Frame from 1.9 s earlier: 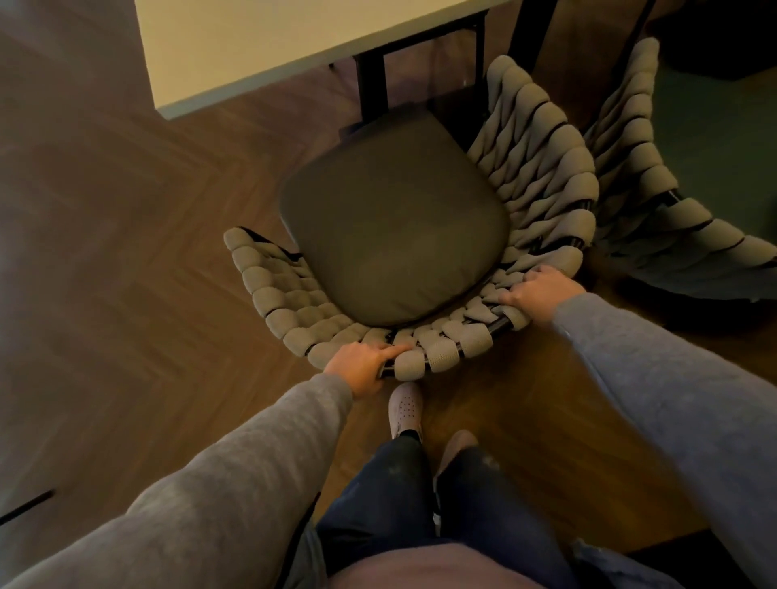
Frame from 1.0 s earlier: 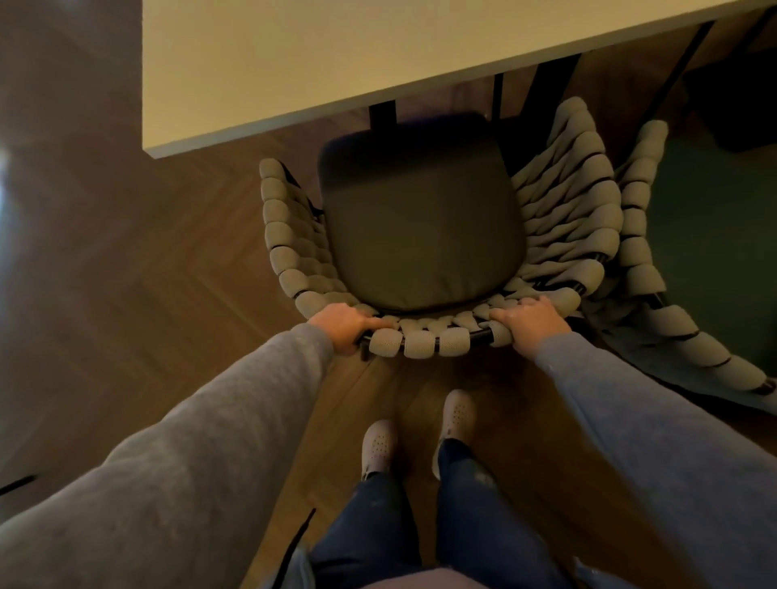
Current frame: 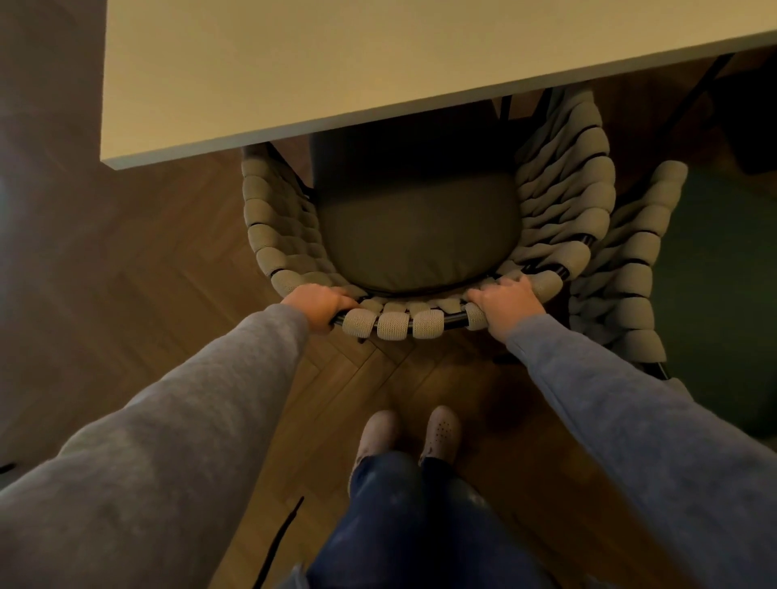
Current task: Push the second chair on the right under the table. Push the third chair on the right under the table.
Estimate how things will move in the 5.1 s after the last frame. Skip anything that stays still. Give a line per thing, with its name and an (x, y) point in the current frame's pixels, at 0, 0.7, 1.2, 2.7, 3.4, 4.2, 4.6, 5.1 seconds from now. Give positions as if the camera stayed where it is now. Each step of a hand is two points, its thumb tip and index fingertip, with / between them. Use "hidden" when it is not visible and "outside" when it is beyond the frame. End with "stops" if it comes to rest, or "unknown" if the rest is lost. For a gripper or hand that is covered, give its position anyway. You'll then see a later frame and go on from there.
woven chair with green seat: (707, 298) (707, 298) (707, 298) (744, 284) (737, 262) (698, 199) (691, 172) (681, 172)
left hand: (336, 318)/(362, 304) (447, 343)/(441, 293) (690, 468)/(726, 414) (776, 415)/outside outside outside outside (773, 261)/(776, 237)
right hand: (484, 320)/(468, 298) (514, 341)/(524, 272) outside outside outside outside outside outside

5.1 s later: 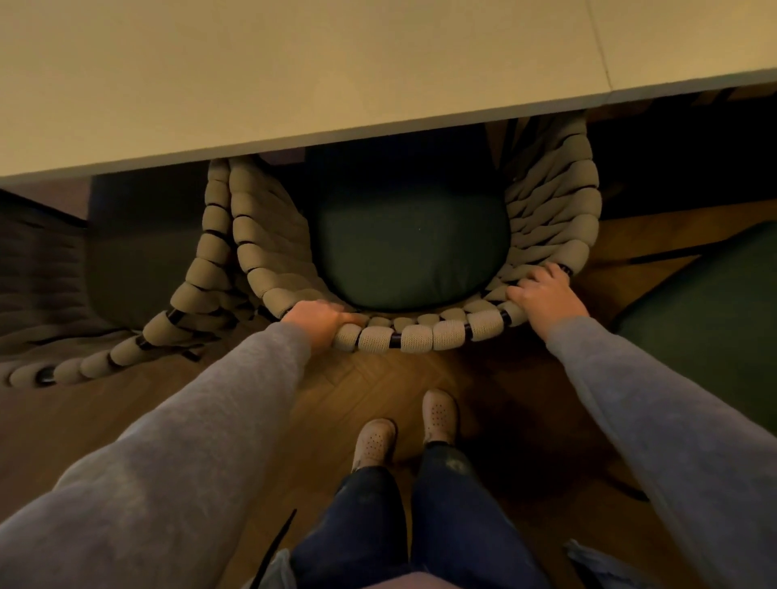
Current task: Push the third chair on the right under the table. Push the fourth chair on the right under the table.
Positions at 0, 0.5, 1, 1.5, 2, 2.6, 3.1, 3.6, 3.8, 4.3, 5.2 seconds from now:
woven chair with green seat: (722, 322) (722, 322) (722, 322) (722, 322) (722, 322) (722, 322) (722, 322) (722, 322) outside (758, 368) (720, 288)
left hand: (342, 335)/(366, 311) (339, 329)/(362, 312) (337, 338)/(361, 320) (333, 341)/(358, 324) (338, 355)/(358, 320) (474, 470)/(509, 413) outside outside outside outside (775, 447)/outside
right hand: (522, 313)/(506, 291) (527, 317)/(505, 288) (527, 320)/(508, 292) (524, 330)/(508, 300) (508, 348)/(494, 301) (582, 502)/(608, 444) outside outside outside outside outside

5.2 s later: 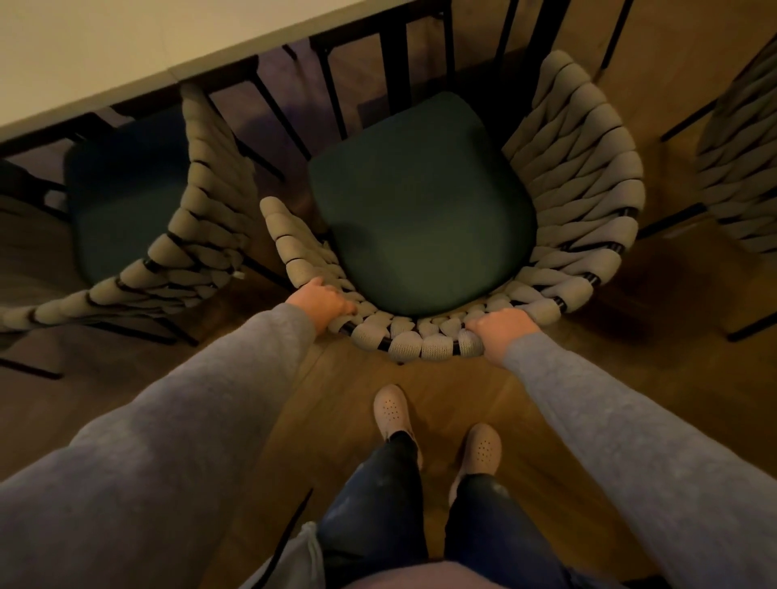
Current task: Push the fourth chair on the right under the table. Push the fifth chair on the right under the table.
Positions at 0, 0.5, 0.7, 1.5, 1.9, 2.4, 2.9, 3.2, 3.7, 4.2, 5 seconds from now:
woven chair with green seat: (437, 219) (425, 214) (426, 213) (425, 213) (434, 199) (413, 171) (379, 141) (376, 141) (380, 143) (379, 136) (379, 136)
left hand: (328, 328)/(355, 306) (326, 334)/(341, 300) (385, 363)/(388, 315) (410, 339)/(420, 322) (432, 323)/(442, 307) (380, 278)/(395, 260) (328, 220)/(340, 207) (322, 217)/(333, 208) (334, 225)/(346, 208) (515, 230)/(513, 176) outside
right hand: (488, 343)/(472, 327) (455, 342)/(440, 325) (492, 341)/(461, 306) (568, 276)/(542, 268) (585, 258)/(555, 250) (523, 231)/(509, 223) (461, 189)/(451, 179) (454, 186)/(444, 177) (472, 187)/(444, 163) (625, 218)/(623, 160) outside

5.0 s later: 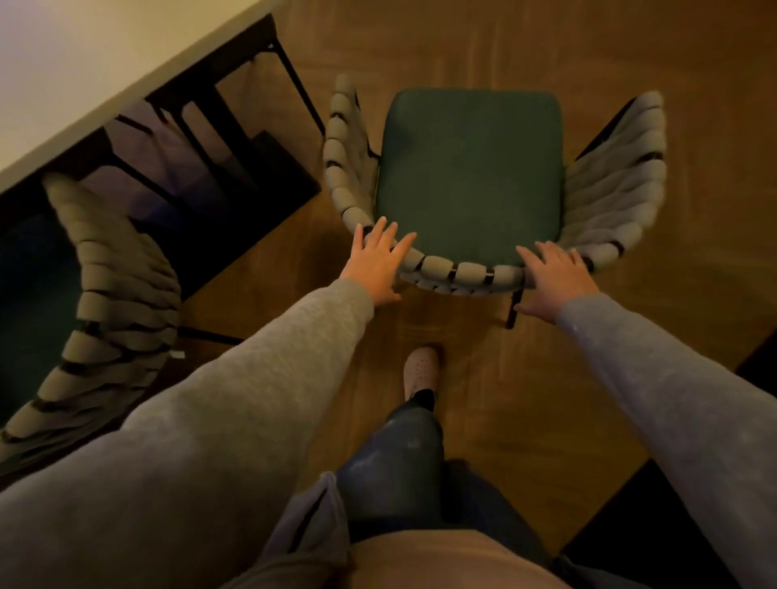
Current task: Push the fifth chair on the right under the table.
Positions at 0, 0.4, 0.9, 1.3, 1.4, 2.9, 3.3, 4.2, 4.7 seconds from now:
woven chair with green seat: (476, 188) (474, 198) (456, 199) (408, 202) (397, 199) (298, 164) (266, 149) (249, 149) (251, 114)
left hand: (399, 295)/(411, 230) (414, 266)/(424, 248) (433, 295)/(429, 276) (438, 304)/(426, 289) (434, 299)/(422, 287) (314, 250)/(315, 242) (267, 235)/(268, 220) (246, 244)/(247, 226) (313, 183)/(278, 179)
right hand: (515, 305)/(519, 244) (521, 282)/(499, 267) (536, 282)/(514, 274) (525, 250)/(502, 254) (516, 240)/(492, 245) (392, 187)/(372, 195) (350, 182)/(330, 187) (330, 189)/(308, 187) (368, 145)/(336, 113)

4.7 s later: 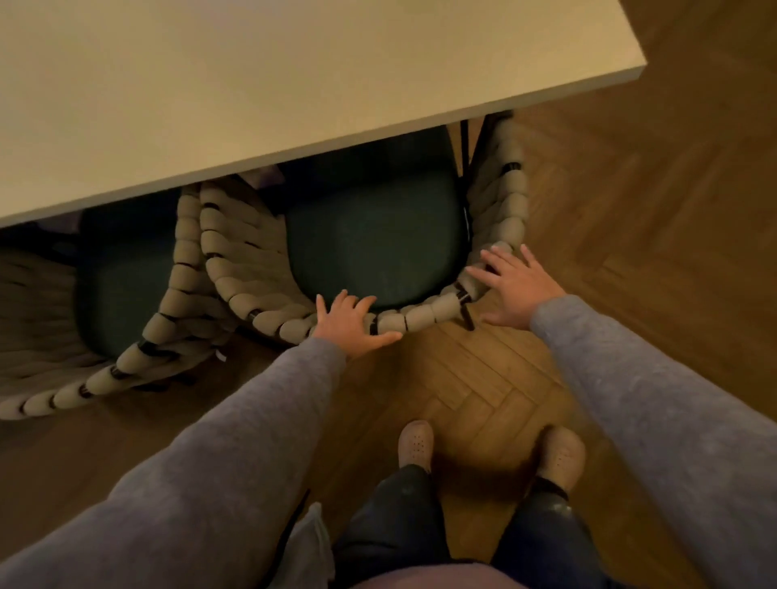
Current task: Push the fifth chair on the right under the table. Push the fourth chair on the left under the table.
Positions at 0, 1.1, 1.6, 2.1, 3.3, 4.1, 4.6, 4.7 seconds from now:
left hand: (398, 332)/(373, 295) outside outside outside outside outside outside outside
right hand: (478, 317)/(465, 263) outside outside outside outside outside outside outside

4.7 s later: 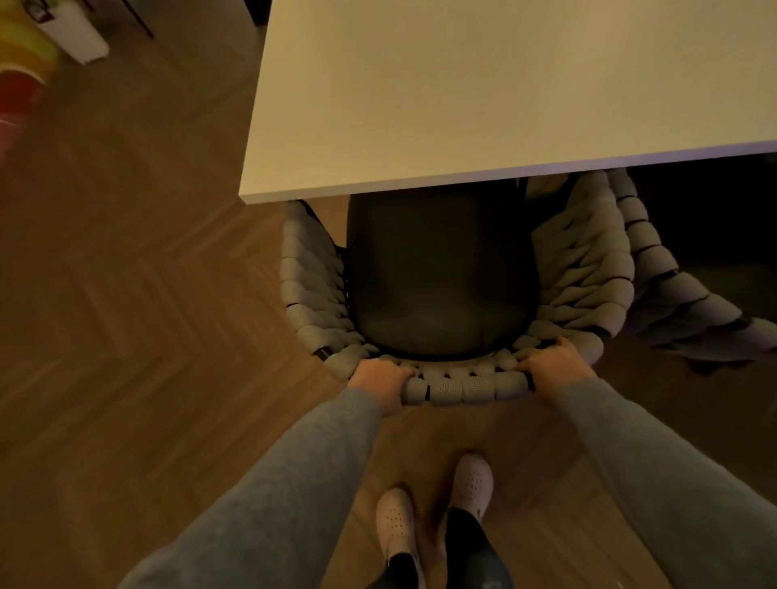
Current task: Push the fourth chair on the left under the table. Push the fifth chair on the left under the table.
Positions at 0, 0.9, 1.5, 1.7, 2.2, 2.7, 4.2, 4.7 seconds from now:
woven chair with dark brown seat: (446, 283) (415, 314) (418, 285) (419, 283) (421, 282) (420, 284) outside hidden
left hand: (404, 392)/(414, 373) (366, 426)/(378, 407) (386, 391)/(393, 378) (387, 389)/(395, 375) (389, 393)/(395, 375) (386, 396)/(393, 376) outside outside
right hand: (519, 379)/(509, 371) (484, 416)/(479, 410) (495, 377)/(490, 366) (498, 375)/(490, 365) (493, 372)/(486, 366) (496, 374)/(484, 360) outside outside

